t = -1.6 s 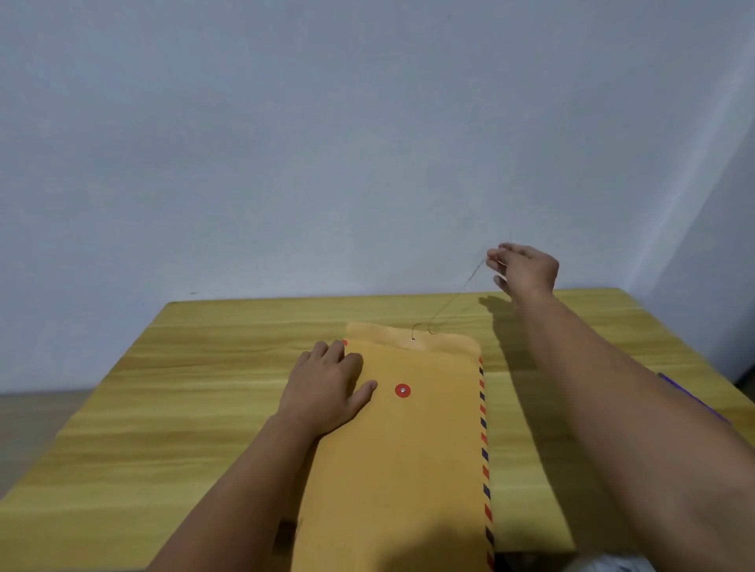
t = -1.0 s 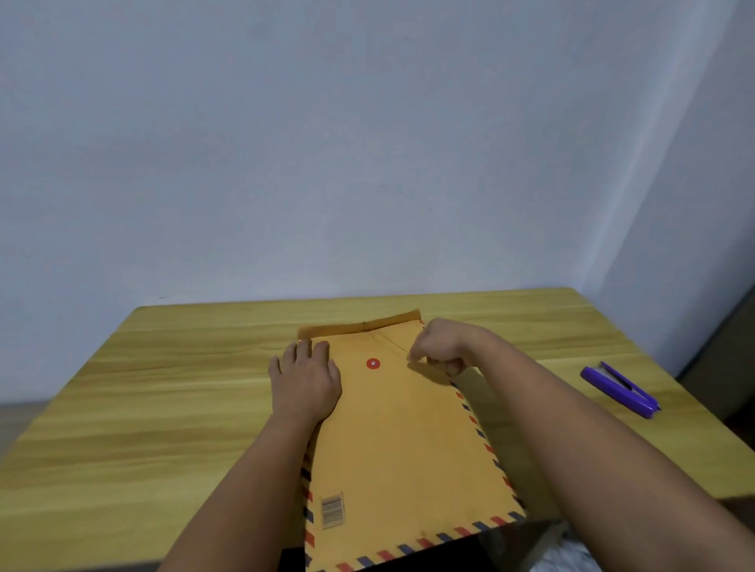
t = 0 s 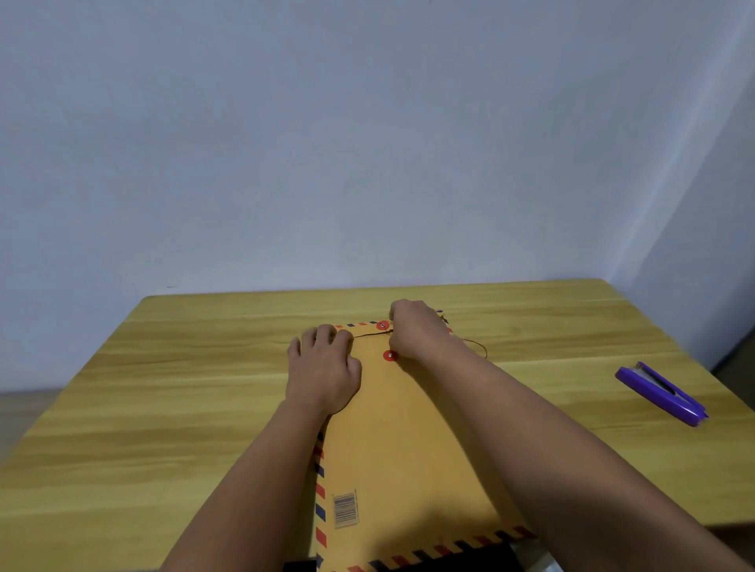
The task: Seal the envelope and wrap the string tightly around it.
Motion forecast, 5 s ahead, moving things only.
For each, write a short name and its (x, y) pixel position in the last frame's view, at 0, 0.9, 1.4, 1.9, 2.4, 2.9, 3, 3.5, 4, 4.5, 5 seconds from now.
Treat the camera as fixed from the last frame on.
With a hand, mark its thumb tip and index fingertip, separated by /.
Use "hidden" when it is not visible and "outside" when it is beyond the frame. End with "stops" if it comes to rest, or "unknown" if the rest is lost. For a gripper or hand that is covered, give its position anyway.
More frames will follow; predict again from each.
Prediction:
thin envelope string: (474, 343) (428, 324) (402, 313) (393, 340) (388, 342) stops
left hand: (350, 357)/(348, 342) (348, 355)/(347, 340) (347, 355)/(347, 337) (347, 354)/(347, 338) (347, 355)/(347, 337) (348, 355)/(349, 337) (350, 355)/(353, 333) (349, 356)/(356, 322) (351, 354)/(360, 331) (352, 355)/(361, 333) (352, 355)/(347, 321)
right hand: (402, 336)/(396, 321) (385, 338)/(395, 330) (408, 302)/(397, 303) (419, 350)/(420, 362) (413, 359)/(404, 353) (403, 358)/(398, 359) (397, 358)/(394, 360) (384, 343)/(378, 349) (408, 314)/(411, 316) (385, 311)/(390, 315) (367, 316)/(374, 317)

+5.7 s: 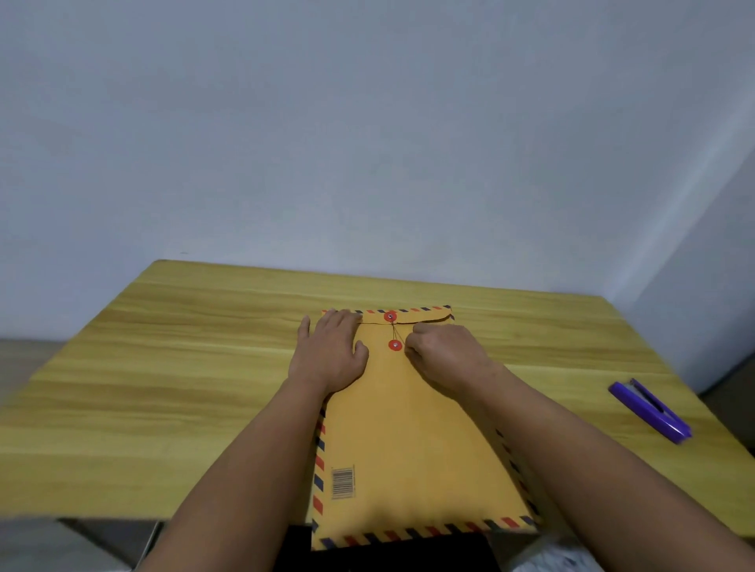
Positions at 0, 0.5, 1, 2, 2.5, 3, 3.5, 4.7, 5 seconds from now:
thin envelope string: (395, 333) (390, 332) (381, 331) (395, 323) (395, 314) (394, 313) (395, 311) stops
right hand: (411, 342)/(415, 347) (399, 348)/(402, 355) (408, 358)/(407, 358) (411, 332)/(414, 334) (407, 321)/(409, 324) (403, 315)/(407, 319) (398, 309)/(401, 314) (382, 307)/(386, 312) (393, 306)/(397, 309)

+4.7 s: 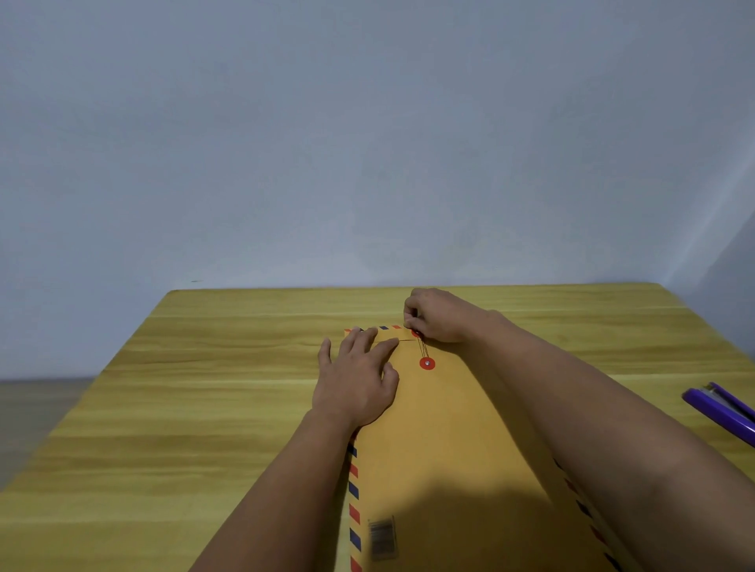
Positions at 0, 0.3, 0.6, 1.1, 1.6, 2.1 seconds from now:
yellow envelope with striped border: (441, 439) (441, 439) (440, 436) (475, 411) (455, 317) (431, 387)
thin envelope string: (423, 349) (429, 351) (467, 350) (467, 350) hidden hidden
left hand: (388, 363)/(395, 336) (387, 363)/(393, 337) (387, 363)/(390, 335) (483, 326)/(445, 301) (396, 224)/(414, 189) (398, 390)/(377, 355)
right hand: (406, 320)/(412, 325) (418, 318)/(424, 321) (456, 320)/(472, 318) (514, 307)/(531, 301) (474, 158)/(481, 187) (423, 389)/(443, 354)

